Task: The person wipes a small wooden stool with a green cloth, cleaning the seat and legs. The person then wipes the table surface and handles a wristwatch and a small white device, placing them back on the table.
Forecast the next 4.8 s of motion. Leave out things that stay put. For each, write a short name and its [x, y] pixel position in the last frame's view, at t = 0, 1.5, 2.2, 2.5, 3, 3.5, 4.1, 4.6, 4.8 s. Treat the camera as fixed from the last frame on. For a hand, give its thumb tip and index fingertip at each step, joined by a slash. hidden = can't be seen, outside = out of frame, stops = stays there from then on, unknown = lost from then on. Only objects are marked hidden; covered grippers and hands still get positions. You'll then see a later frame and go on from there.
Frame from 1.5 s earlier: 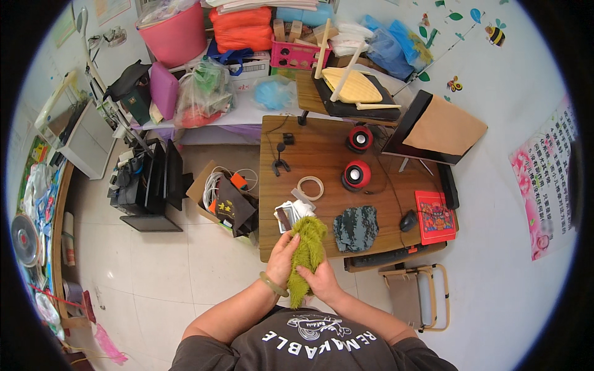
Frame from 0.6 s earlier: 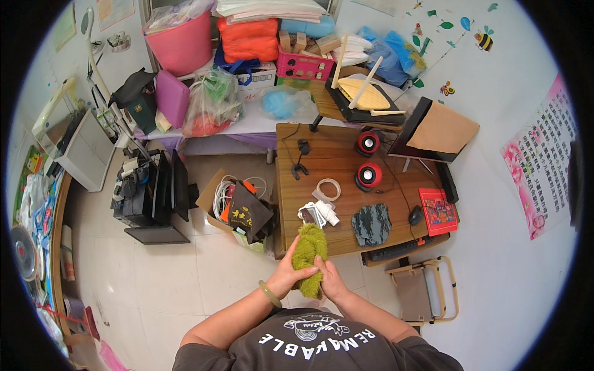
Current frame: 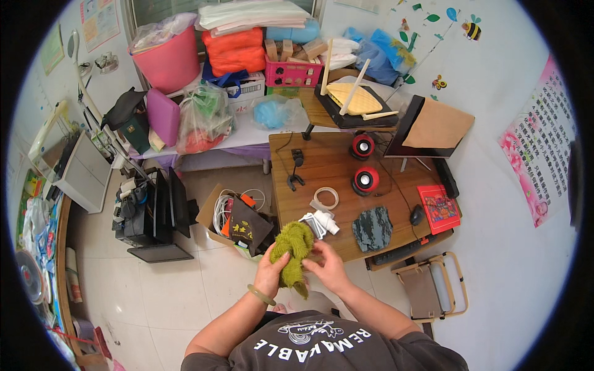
green fluffy cloth: [293, 250] [299, 191] [297, 194] [298, 195] [303, 198] [294, 184] [290, 184] [283, 177] [287, 176]
black gooseneck microphone: [295, 174] [296, 180] [294, 182] [295, 180] [286, 174] [264, 164] [264, 162] [249, 151] [247, 148]
left hand: [288, 253]/[285, 239] [284, 196]/[288, 177] [285, 195]/[287, 179] [292, 189]/[289, 179] [289, 178]/[288, 178] [277, 176]/[280, 175] [274, 171]/[276, 168] [260, 160]/[263, 157] [259, 157]/[261, 154]
right hand: [303, 264]/[312, 241] [295, 193]/[306, 175] [302, 189]/[302, 176] [300, 190]/[299, 176] [308, 191]/[308, 177] [295, 177]/[295, 172] [295, 174]/[300, 172] [285, 187]/[284, 174] [294, 176]/[292, 161]

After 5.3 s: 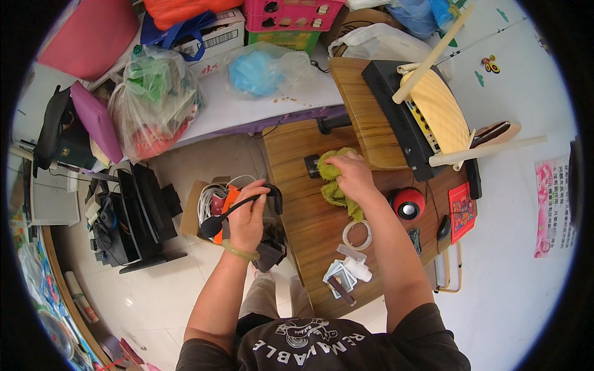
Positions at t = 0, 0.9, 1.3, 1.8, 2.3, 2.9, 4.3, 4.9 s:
green fluffy cloth: [335, 181] [344, 186] [331, 179] [320, 182] [324, 183] [324, 184] [326, 185] [349, 182]
black gooseneck microphone: [241, 202] [248, 203] [245, 204] [246, 206] [250, 206] [256, 203] [257, 205] [256, 209]
left hand: [263, 196]/[266, 190] [270, 198]/[271, 192] [268, 197]/[269, 192] [267, 198]/[269, 193] [272, 199]/[272, 194] [275, 196]/[277, 191] [276, 200]/[277, 194] [274, 202]/[275, 196]
right hand: [343, 175]/[329, 162] [341, 170]/[329, 161] [329, 156]/[321, 147] [324, 169]/[317, 161] [329, 168]/[320, 163] [330, 167]/[323, 163] [330, 170]/[325, 157] [351, 176]/[351, 162]

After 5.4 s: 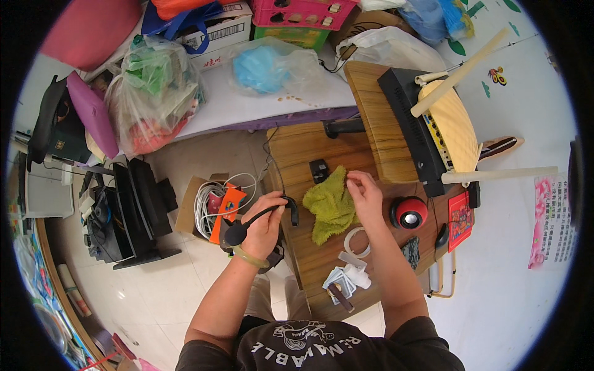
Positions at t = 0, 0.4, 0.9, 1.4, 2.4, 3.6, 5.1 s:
green fluffy cloth: [330, 204] [327, 203] [323, 210] [320, 211] [340, 197] [320, 155] [325, 150]
black gooseneck microphone: [261, 213] [260, 215] [263, 215] [264, 217] [262, 222] [259, 222] [294, 210]
left hand: [280, 207]/[283, 202] [280, 208]/[281, 202] [281, 208]/[283, 202] [281, 211]/[283, 205] [280, 215]/[281, 209] [278, 214]/[280, 208] [302, 204]/[305, 199]
right hand: [342, 187]/[347, 174] [337, 177]/[336, 167] [329, 186]/[322, 180] [329, 186]/[324, 180] [361, 178]/[355, 163] [326, 172]/[332, 149] [336, 171]/[331, 148]

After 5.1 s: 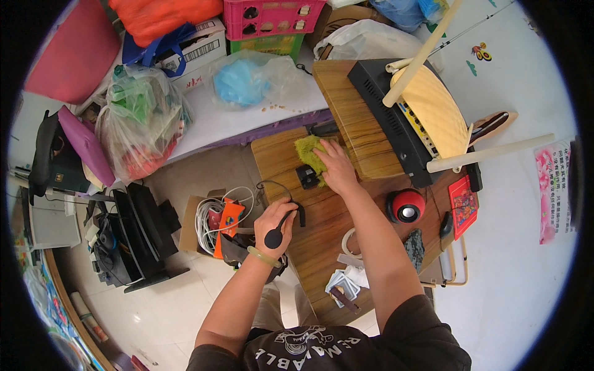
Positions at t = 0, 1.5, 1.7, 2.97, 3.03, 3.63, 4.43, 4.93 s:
green fluffy cloth: [312, 154] [349, 191] stops
black gooseneck microphone: [284, 218] [308, 179] [313, 184] [298, 154] [299, 153] [302, 145] [297, 144] [282, 162]
left hand: [292, 212]/[293, 206] [305, 175]/[304, 171] [302, 177]/[306, 172] [293, 151]/[296, 147] [294, 150]/[296, 146] [300, 149]/[295, 150] [294, 148]/[294, 146] [283, 165]/[281, 165]
right hand: [326, 173]/[318, 151] [336, 194]/[345, 173] [335, 195]/[345, 172] [335, 195]/[345, 174] [335, 196]/[345, 173] [335, 197]/[345, 177] [335, 197]/[344, 182] [333, 198]/[343, 176]

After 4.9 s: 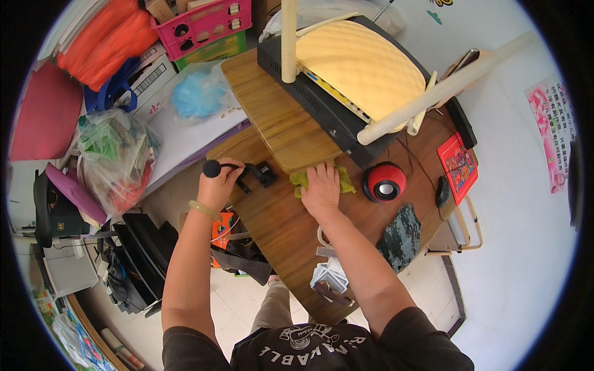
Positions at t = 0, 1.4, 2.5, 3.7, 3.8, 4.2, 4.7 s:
green fluffy cloth: [318, 180] [260, 300] [388, 287] [384, 336] [381, 336] [397, 359] [395, 358]
black gooseneck microphone: [231, 168] [287, 197] [293, 205] stops
gold wristwatch with brown strap: [333, 295] [333, 295] [333, 295] [332, 290] [337, 308] [372, 352] [376, 359]
left hand: [237, 170]/[236, 170] [276, 200]/[273, 181] [309, 299]/[313, 288] [333, 299]/[333, 292] [343, 315]/[342, 312] [377, 358]/[387, 347] [392, 367]/[405, 351]
right hand: [303, 189]/[309, 165] [267, 309]/[250, 292] [386, 301]/[397, 282] [386, 344]/[392, 328] [384, 344]/[389, 328] outside/[404, 350] [375, 366]/[417, 347]

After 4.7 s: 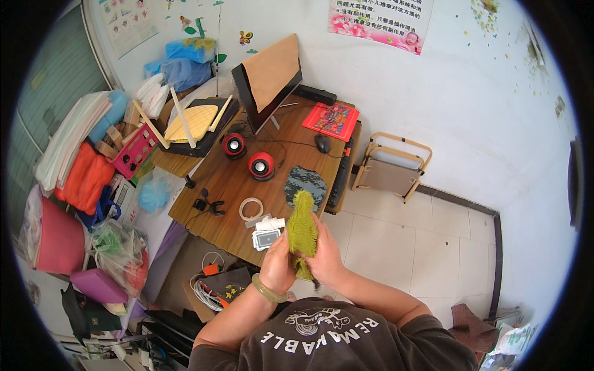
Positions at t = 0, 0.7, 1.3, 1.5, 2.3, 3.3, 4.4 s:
green fluffy cloth: [302, 232] [335, 218] [333, 223] [333, 219] [319, 247] [320, 260] [321, 255]
gold wristwatch with brown strap: [289, 242] [313, 254] [322, 261] [323, 259] [301, 243] [315, 261] [281, 241]
left hand: [286, 230]/[302, 222] [324, 262]/[317, 248] [324, 267]/[316, 264] [322, 269]/[316, 263] [303, 251]/[307, 241] [318, 270]/[317, 268] [248, 228]/[288, 223]
right hand: [295, 250]/[309, 213] [324, 218]/[333, 200] [326, 221]/[332, 203] [326, 214]/[332, 198] [327, 233]/[315, 227] [321, 243]/[320, 228] [318, 240]/[313, 228]

